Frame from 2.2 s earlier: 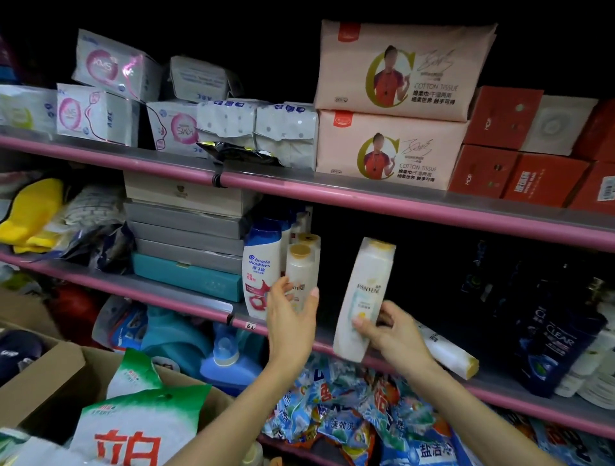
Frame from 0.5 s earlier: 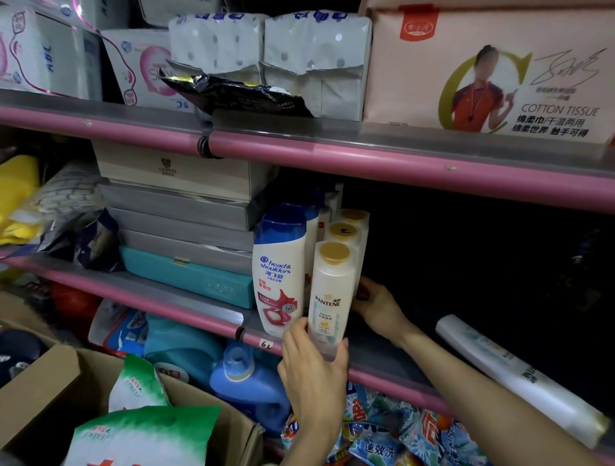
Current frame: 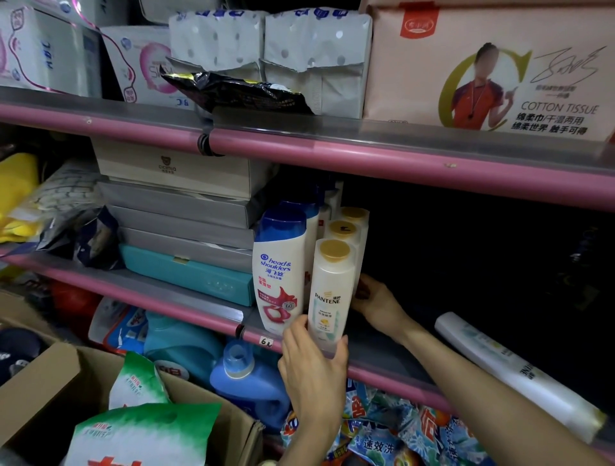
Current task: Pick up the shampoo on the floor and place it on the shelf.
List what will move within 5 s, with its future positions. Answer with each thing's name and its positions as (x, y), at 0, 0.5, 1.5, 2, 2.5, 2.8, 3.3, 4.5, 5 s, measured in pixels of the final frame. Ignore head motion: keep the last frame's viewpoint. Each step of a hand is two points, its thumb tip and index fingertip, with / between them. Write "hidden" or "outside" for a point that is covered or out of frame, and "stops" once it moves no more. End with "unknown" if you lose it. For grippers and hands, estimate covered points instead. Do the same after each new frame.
white Pantene shampoo bottle with gold cap: (519, 377) (505, 369) (532, 398) (482, 417) (478, 395) (456, 330) (404, 288) (365, 231) (363, 231)
left hand: (344, 335)/(307, 314) (368, 358)/(340, 331) (524, 437)/(490, 390) outside (517, 465)/(504, 417) (419, 376)/(400, 352) (346, 334)/(302, 312) (345, 343)/(307, 322) (346, 342)/(307, 321)
right hand: (337, 299)/(339, 277) (440, 355)/(447, 316) (567, 386)/(489, 428) (557, 330)/(495, 360) (471, 414)/(449, 380) (429, 338)/(435, 321) (380, 303)/(398, 284) (348, 277)/(351, 258) (346, 276)/(348, 256)

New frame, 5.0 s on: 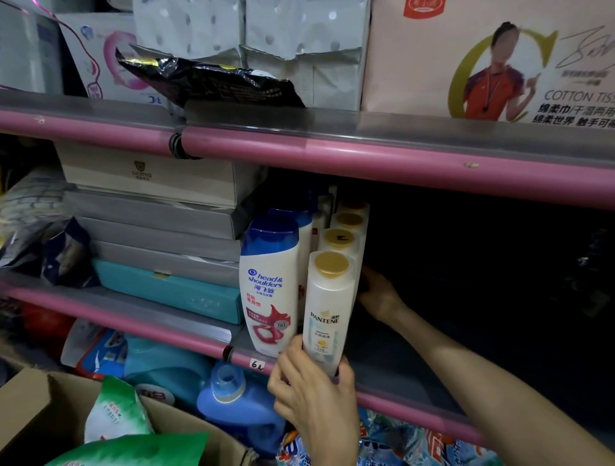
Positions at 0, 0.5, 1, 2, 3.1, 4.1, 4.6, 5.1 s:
left hand: (345, 362)/(303, 340) (338, 391)/(303, 361) outside outside outside outside outside outside
right hand: (343, 286)/(344, 264) (384, 337)/(386, 310) outside outside outside outside outside outside

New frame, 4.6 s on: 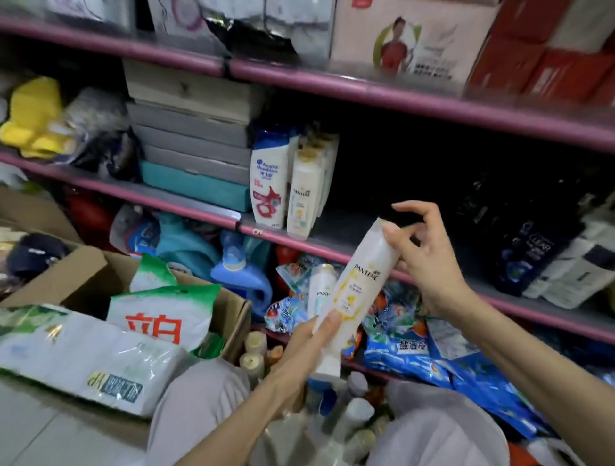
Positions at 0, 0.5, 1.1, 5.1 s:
white Pantene shampoo bottle with yellow label: (357, 286) (367, 251) (389, 249) (339, 141)
small white Pantene shampoo bottle with teal label: (322, 312) (327, 286) (334, 275) (368, 222)
left hand: (343, 311)/(354, 327) (362, 292)/(367, 297) (367, 269)/(361, 248) (315, 234)/(290, 209)
right hand: (383, 224)/(391, 206) (373, 206)/(390, 174) (367, 247)/(376, 230) (360, 213)/(356, 206)

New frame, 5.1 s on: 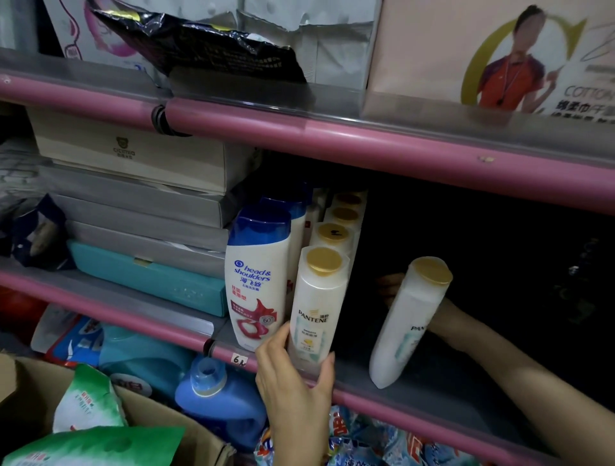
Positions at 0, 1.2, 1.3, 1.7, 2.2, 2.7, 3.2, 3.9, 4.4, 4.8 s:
small white Pantene shampoo bottle with teal label: (409, 322) (361, 313) (360, 312) (361, 314) (357, 309) (351, 303) (350, 301) (340, 278) stops
left hand: (333, 360)/(292, 321) (323, 301)/(343, 233) (323, 285)/(345, 219) (323, 296)/(384, 244) (312, 291)/(393, 247) (344, 275)/(353, 246) (343, 276)/(356, 246) (389, 450)/(419, 404) outside outside
right hand: (396, 308)/(388, 294) (356, 377)/(363, 338) (356, 377)/(364, 339) (356, 377)/(361, 339) (352, 373)/(360, 335) (354, 374)/(358, 338) (355, 375)/(360, 340) outside/(423, 458) outside outside

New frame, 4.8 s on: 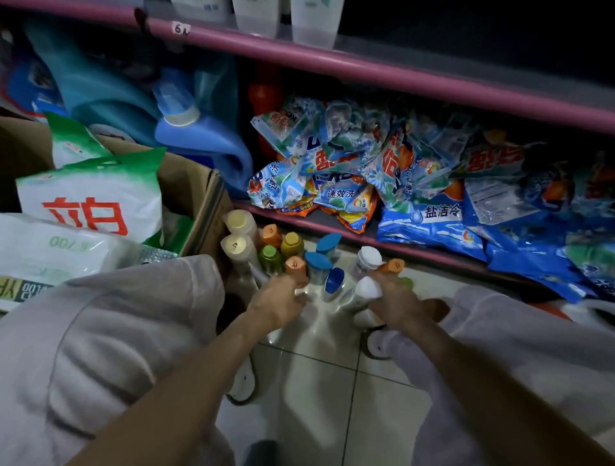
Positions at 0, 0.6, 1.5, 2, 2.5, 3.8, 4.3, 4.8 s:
large white Pantene shampoo bottle with dark teal label: (243, 258) (243, 258) (235, 246) (235, 240) (185, 155) hidden hidden hidden
large white Pantene shampoo bottle with teal and yellow label: (244, 229) (244, 229) (239, 225) (244, 211) (328, 90) outside stops
left hand: (305, 294)/(308, 281) (291, 285)/(287, 260) (235, 250)/(237, 233) (234, 248)/(221, 228) (179, 84)/(121, 85) unknown
right hand: (370, 301)/(367, 270) (363, 301)/(363, 273) (240, 234)/(231, 209) (239, 217)/(233, 188) (327, 89)/outside unknown

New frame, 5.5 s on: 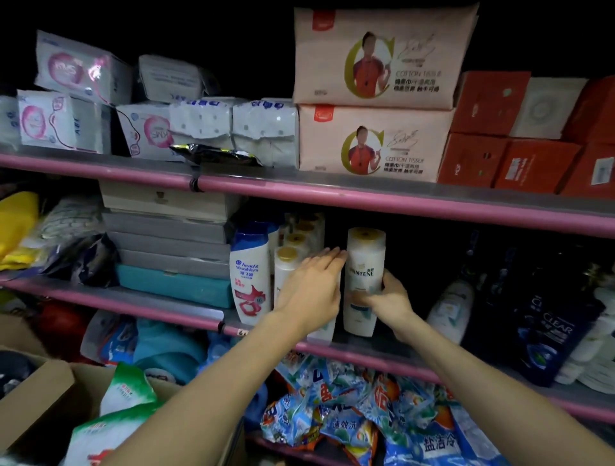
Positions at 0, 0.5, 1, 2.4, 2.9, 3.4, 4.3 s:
large white Pantene shampoo bottle with dark teal label: (363, 282) (347, 274) (333, 266) stops
large white Pantene shampoo bottle with teal and yellow label: (451, 312) (451, 312) (451, 312) (448, 315) (439, 330) outside outside
left hand: (337, 279)/(346, 242) (332, 285)/(346, 247) (331, 288)/(342, 249) (424, 372)/(436, 347) (442, 331)/(428, 326) (473, 427)/(432, 375) (428, 372)/(416, 331)
right hand: (344, 293)/(358, 274) (335, 315)/(346, 286) (329, 308)/(330, 281) (418, 323)/(462, 304) (429, 398)/(449, 319) unknown

